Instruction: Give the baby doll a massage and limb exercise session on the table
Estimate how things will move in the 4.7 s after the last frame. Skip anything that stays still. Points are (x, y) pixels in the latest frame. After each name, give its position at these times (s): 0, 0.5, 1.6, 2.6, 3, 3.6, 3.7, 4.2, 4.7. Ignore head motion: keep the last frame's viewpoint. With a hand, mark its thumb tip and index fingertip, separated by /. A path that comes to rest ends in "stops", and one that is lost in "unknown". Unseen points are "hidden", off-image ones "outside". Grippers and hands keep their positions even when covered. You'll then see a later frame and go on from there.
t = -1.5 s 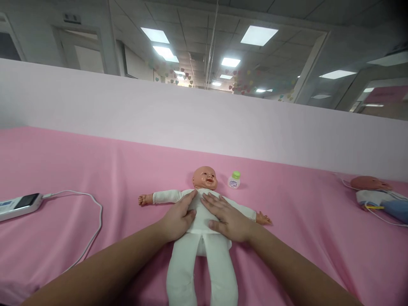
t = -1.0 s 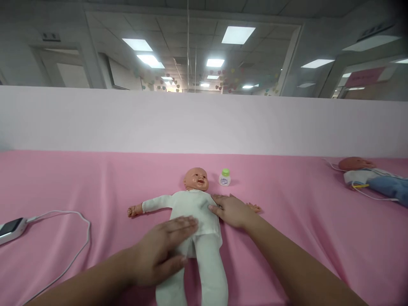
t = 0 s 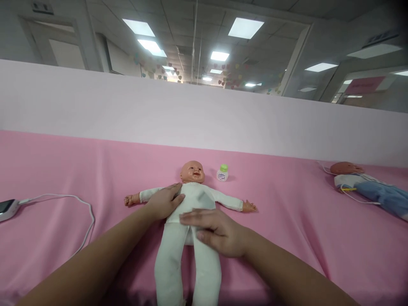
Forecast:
left hand: (184, 195)/(183, 185) (184, 195)/(183, 185) (189, 196)/(189, 184) (184, 194)/(184, 185) (201, 249)/(220, 243) (186, 194)/(185, 183) (185, 194)/(185, 184) (185, 193)/(184, 184) (166, 198)/(177, 189)
right hand: (195, 235)/(178, 222) (202, 202)/(203, 187) (207, 201)/(205, 192) (203, 200)/(206, 186) (205, 200)/(205, 191) (205, 203)/(208, 189) (207, 202)/(203, 190) (190, 226)/(184, 203) (220, 200)/(223, 201)

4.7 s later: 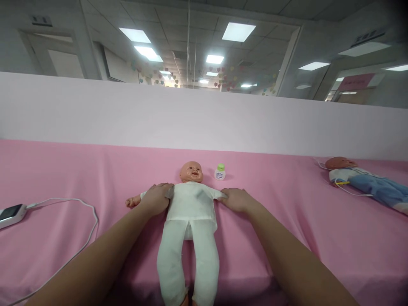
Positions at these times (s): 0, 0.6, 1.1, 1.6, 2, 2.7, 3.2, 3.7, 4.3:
left hand: (167, 197)/(177, 189) (153, 193)/(152, 185) (152, 188)/(147, 175) (150, 181)/(144, 176) (150, 181)/(147, 182) (147, 180)/(146, 182) (148, 183)/(147, 181) (149, 179)/(147, 182) (148, 184)/(146, 183)
right hand: (218, 197)/(221, 198) (232, 200)/(234, 196) (234, 187)/(236, 183) (234, 179)/(233, 184) (234, 182)/(232, 184) (234, 180)/(233, 185) (233, 185)/(232, 184) stops

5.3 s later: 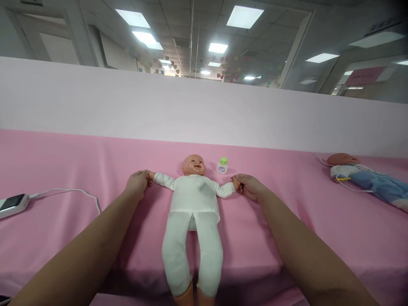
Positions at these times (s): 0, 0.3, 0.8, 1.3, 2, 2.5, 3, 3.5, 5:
right hand: (234, 177)/(234, 179) (235, 181)/(233, 178) (234, 176)/(238, 182) (235, 176)/(237, 179) (241, 171)/(242, 174) (235, 178)/(233, 178) (233, 176)/(233, 181) (231, 177)/(234, 184) (233, 179)/(233, 180)

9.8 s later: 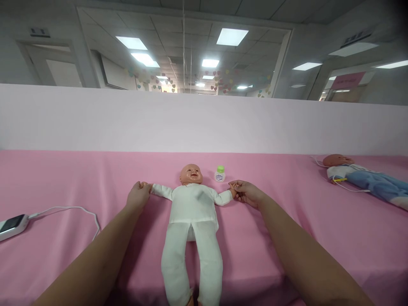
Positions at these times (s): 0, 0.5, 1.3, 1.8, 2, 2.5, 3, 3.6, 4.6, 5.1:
right hand: (232, 188)/(230, 186) (232, 186)/(235, 190) (232, 186)/(234, 183) (203, 211)/(196, 206) (203, 210)/(197, 204) (206, 208)/(200, 201) (217, 198)/(217, 192) (235, 198)/(238, 194) (231, 188)/(234, 189) (228, 177)/(229, 175)

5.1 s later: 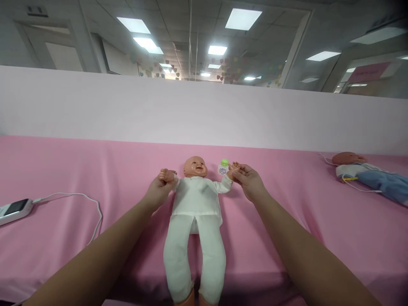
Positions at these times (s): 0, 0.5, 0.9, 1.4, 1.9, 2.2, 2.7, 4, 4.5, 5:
right hand: (232, 171)/(233, 169) (205, 207)/(196, 206) (229, 174)/(235, 164) (231, 180)/(240, 173) (216, 191)/(212, 179) (213, 199)/(203, 194) (226, 179)/(226, 176) (212, 202)/(204, 200) (231, 174)/(234, 170) (231, 177)/(236, 172)

